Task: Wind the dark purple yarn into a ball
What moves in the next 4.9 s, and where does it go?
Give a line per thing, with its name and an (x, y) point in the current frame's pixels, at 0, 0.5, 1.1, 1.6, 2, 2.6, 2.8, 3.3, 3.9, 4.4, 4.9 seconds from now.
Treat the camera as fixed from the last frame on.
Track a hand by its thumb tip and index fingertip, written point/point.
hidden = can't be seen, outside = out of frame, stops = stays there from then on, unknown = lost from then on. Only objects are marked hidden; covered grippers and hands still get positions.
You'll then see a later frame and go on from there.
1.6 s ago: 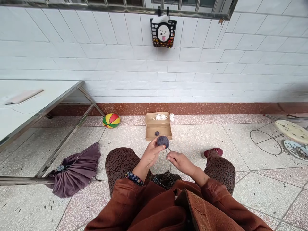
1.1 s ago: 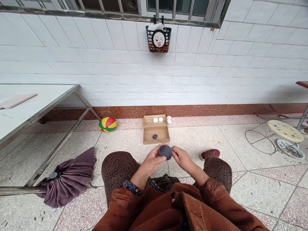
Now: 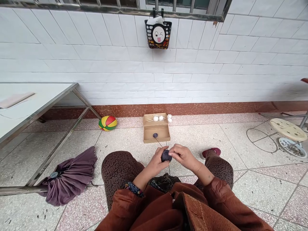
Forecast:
large dark purple yarn ball: (166, 156) (165, 154) (164, 150) (161, 148) (167, 156) (168, 160) (162, 152) (168, 158) (167, 152) (163, 146) (163, 141)
left hand: (168, 162)/(170, 147) (163, 155)/(168, 145) (167, 157)/(166, 145) (163, 152)/(161, 144) (168, 163)/(168, 146) (168, 166)/(168, 145) (164, 158)/(163, 144) (168, 165)/(166, 142) (168, 160)/(168, 140) (165, 154)/(166, 135) (166, 146)/(165, 133)
right hand: (169, 153)/(169, 156) (172, 152)/(170, 155) (171, 152)/(169, 155) (166, 160)/(167, 164) (171, 149)/(170, 153) (167, 148)/(168, 149) (168, 151)/(167, 154) (168, 144)/(168, 147) (170, 146)/(170, 149) (171, 149)/(171, 152) (171, 152)/(172, 156)

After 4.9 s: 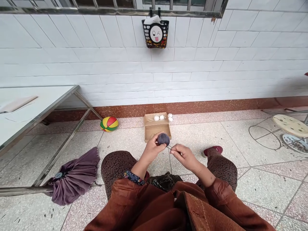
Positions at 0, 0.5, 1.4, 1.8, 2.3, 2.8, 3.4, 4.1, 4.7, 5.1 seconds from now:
large dark purple yarn ball: (163, 140) (164, 143) (161, 143) (162, 145) (165, 151) (161, 146) (165, 148) (159, 144) (160, 145) (166, 148)
left hand: (166, 145)/(165, 132) (165, 148)/(167, 136) (163, 149)/(162, 135) (166, 151)/(160, 135) (165, 157)/(167, 141) (164, 152)/(163, 140) (164, 152)/(167, 139) (162, 147)/(157, 138) (163, 149)/(160, 137) (168, 155)/(164, 137)
right hand: (171, 151)/(172, 155) (170, 145)/(170, 149) (168, 151)/(168, 155) (168, 155)/(168, 157) (167, 148)/(166, 152) (168, 157)/(167, 159) (170, 146)/(170, 150) (168, 162)/(168, 164) (167, 156)/(167, 159) (169, 150)/(168, 152)

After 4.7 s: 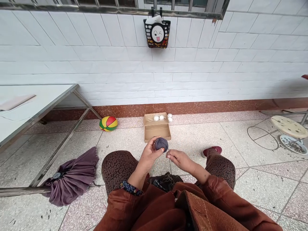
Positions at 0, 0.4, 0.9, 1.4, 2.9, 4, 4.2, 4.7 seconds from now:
large dark purple yarn ball: (161, 145) (167, 149) (159, 146) (165, 146) (168, 149) (159, 144) stops
left hand: (165, 149)/(161, 138) (169, 156)/(165, 138) (162, 149)/(156, 136) (167, 152)/(161, 133) (169, 157)/(165, 134) (163, 147)/(155, 133) (163, 149)/(155, 133) (163, 151)/(162, 138)
right hand: (168, 156)/(167, 159) (170, 151)/(169, 152) (165, 167)/(166, 170) (167, 144)/(167, 148) (169, 141)/(168, 144) (163, 158)/(163, 161) (165, 160)/(164, 161) (165, 149)/(165, 152)

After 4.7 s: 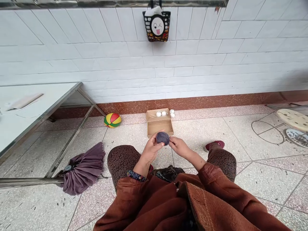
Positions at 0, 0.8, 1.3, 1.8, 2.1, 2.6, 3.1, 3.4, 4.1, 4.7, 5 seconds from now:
large dark purple yarn ball: (162, 139) (165, 142) (159, 136) (170, 145) (163, 140) (169, 146) (158, 139) (165, 145) (160, 141) (161, 142) (155, 137)
left hand: (165, 144)/(164, 132) (166, 146)/(167, 134) (162, 139)/(159, 132) (171, 150)/(169, 135) (166, 142)/(163, 134) (170, 150)/(168, 134) (162, 142)/(159, 132) (168, 150)/(167, 135) (164, 144)/(161, 134) (158, 143)/(161, 133) (158, 140)/(154, 133)
right hand: (167, 142)/(167, 145) (169, 139)/(169, 143) (168, 149)/(169, 152) (170, 136)/(170, 139) (167, 151)/(167, 154) (169, 134)/(168, 137) (168, 156)/(167, 158) (169, 137)/(167, 139) (167, 150)/(166, 151) (170, 144)/(169, 148) (168, 154)/(167, 156)

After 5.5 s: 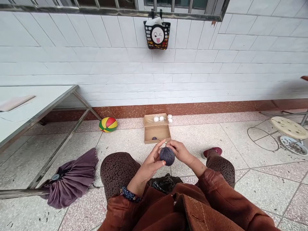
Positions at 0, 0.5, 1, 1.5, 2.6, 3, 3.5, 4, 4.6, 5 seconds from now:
large dark purple yarn ball: (167, 156) (157, 146) (159, 146) (167, 155) (163, 153) (160, 148) (170, 161) (157, 149) (164, 155) (156, 150)
left hand: (166, 161)/(166, 141) (161, 149)/(157, 141) (161, 150)/(158, 139) (167, 161)/(165, 142) (163, 157)/(165, 144) (161, 152)/(160, 142) (169, 167)/(167, 145) (159, 152)/(157, 145) (164, 160)/(164, 144) (160, 153)/(157, 145)
right hand: (166, 145)/(166, 148) (167, 165)/(166, 166) (164, 152)/(164, 155) (169, 143)/(167, 146) (167, 152)/(166, 154) (166, 158)/(165, 159) (167, 147)/(168, 149) (166, 165)/(165, 167) (167, 150)/(167, 153) (165, 165)/(164, 167)

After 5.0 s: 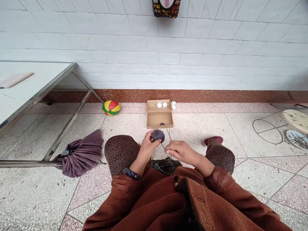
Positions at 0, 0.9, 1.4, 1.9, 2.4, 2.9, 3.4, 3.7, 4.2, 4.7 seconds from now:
large dark purple yarn ball: (158, 136) (163, 140) (161, 137) (170, 146) (160, 136) (168, 144) (163, 138) stops
left hand: (161, 140)/(159, 131) (165, 146)/(163, 130) (163, 141)/(161, 130) (169, 151)/(168, 131) (162, 139)/(159, 131) (167, 147)/(169, 132) (164, 142)/(163, 132) (166, 143)/(162, 131) (167, 145)/(165, 133) (168, 144)/(165, 131)
right hand: (166, 151)/(165, 152) (169, 143)/(169, 145) (165, 152)/(166, 155) (170, 126)/(170, 130) (163, 152)/(164, 154) (168, 133)/(170, 136) (168, 146)/(168, 149) (170, 147)/(170, 150) (169, 143)/(168, 146) (169, 144)/(167, 146)

